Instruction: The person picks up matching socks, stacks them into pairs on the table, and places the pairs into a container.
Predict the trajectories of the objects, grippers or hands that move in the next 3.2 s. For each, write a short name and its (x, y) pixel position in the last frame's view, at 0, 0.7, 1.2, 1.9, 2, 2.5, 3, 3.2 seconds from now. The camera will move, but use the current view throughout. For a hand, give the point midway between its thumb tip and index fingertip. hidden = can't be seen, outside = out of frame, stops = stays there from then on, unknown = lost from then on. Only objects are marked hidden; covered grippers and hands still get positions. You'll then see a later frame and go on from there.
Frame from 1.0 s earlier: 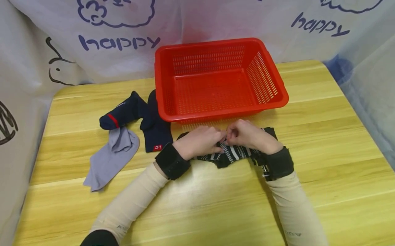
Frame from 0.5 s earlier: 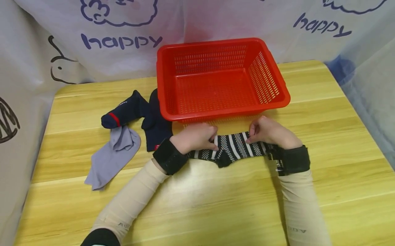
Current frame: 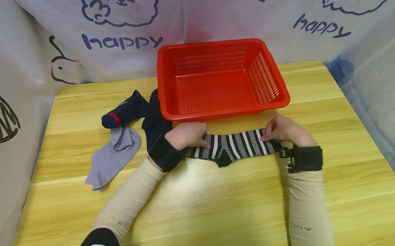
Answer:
left hand: (203, 144) (219, 140) (218, 140) (217, 142) (218, 142) (216, 145) (215, 149) (211, 146)
right hand: (259, 138) (236, 137) (231, 140) (225, 141) (226, 142) (236, 146) (245, 144) (246, 138)

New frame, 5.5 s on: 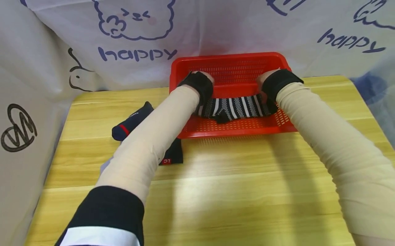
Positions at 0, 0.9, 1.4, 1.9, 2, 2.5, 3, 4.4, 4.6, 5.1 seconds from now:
navy sock with red logo: (175, 149) (175, 149) (175, 149) (175, 149) (175, 149) (175, 149) (175, 149) (157, 111) (155, 102) (201, 124)
left hand: (201, 100) (202, 107) (204, 107) (252, 92) (257, 94) (241, 154) (145, 103) (155, 89) (154, 82) (203, 119)
right hand: (260, 99) (251, 110) (249, 109) unknown

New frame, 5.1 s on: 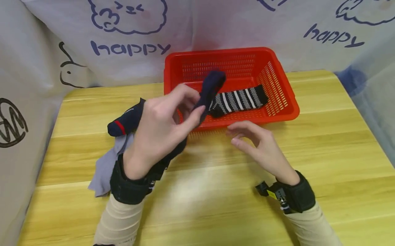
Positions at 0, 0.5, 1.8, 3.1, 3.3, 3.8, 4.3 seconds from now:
navy sock with red logo: (199, 111) (242, 125) (237, 163) (233, 153) stops
left hand: (199, 108) (224, 123) (223, 150) (215, 143) (220, 144) (218, 157) (212, 154)
right hand: (227, 135) (244, 132) (244, 157) (252, 141) (254, 137) (242, 155) (242, 156)

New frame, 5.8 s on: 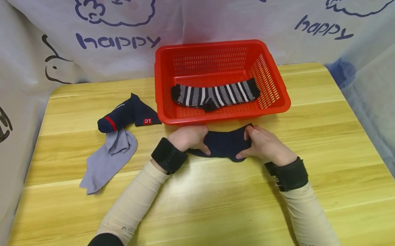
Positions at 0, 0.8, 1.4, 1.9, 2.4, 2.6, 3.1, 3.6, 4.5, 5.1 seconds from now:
navy sock with red logo: (127, 112) (127, 112) (127, 112) (127, 112) (127, 112) (127, 112) (127, 112) (127, 112) (135, 111) (128, 88)
left hand: (205, 147) (205, 146) (204, 148) (203, 148) (203, 149) (214, 150) (200, 115) (139, 92) (137, 104) (120, 72)

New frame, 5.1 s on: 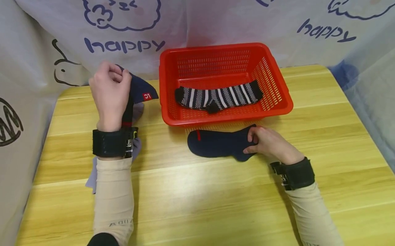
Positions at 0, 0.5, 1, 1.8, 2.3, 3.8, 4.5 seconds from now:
navy sock with red logo: (135, 91) (139, 91) (182, 124) (229, 141) (244, 134) (237, 157) (233, 161)
left hand: (126, 75) (129, 68) (179, 97) (229, 123) (238, 129) (233, 144) (227, 151)
right hand: (244, 146) (243, 145) (234, 137) (233, 127) (234, 124) (245, 150) (228, 143)

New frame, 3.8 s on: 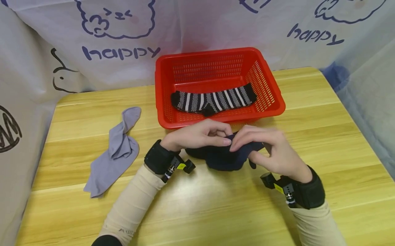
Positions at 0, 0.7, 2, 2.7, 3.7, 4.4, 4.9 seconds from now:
navy sock with red logo: (228, 156) (225, 159) (227, 149) stops
left hand: (227, 144) (221, 152) (218, 141) (212, 141) (205, 139) (204, 140) (212, 139)
right hand: (238, 149) (222, 144) (240, 133) (245, 126) (244, 130) stops

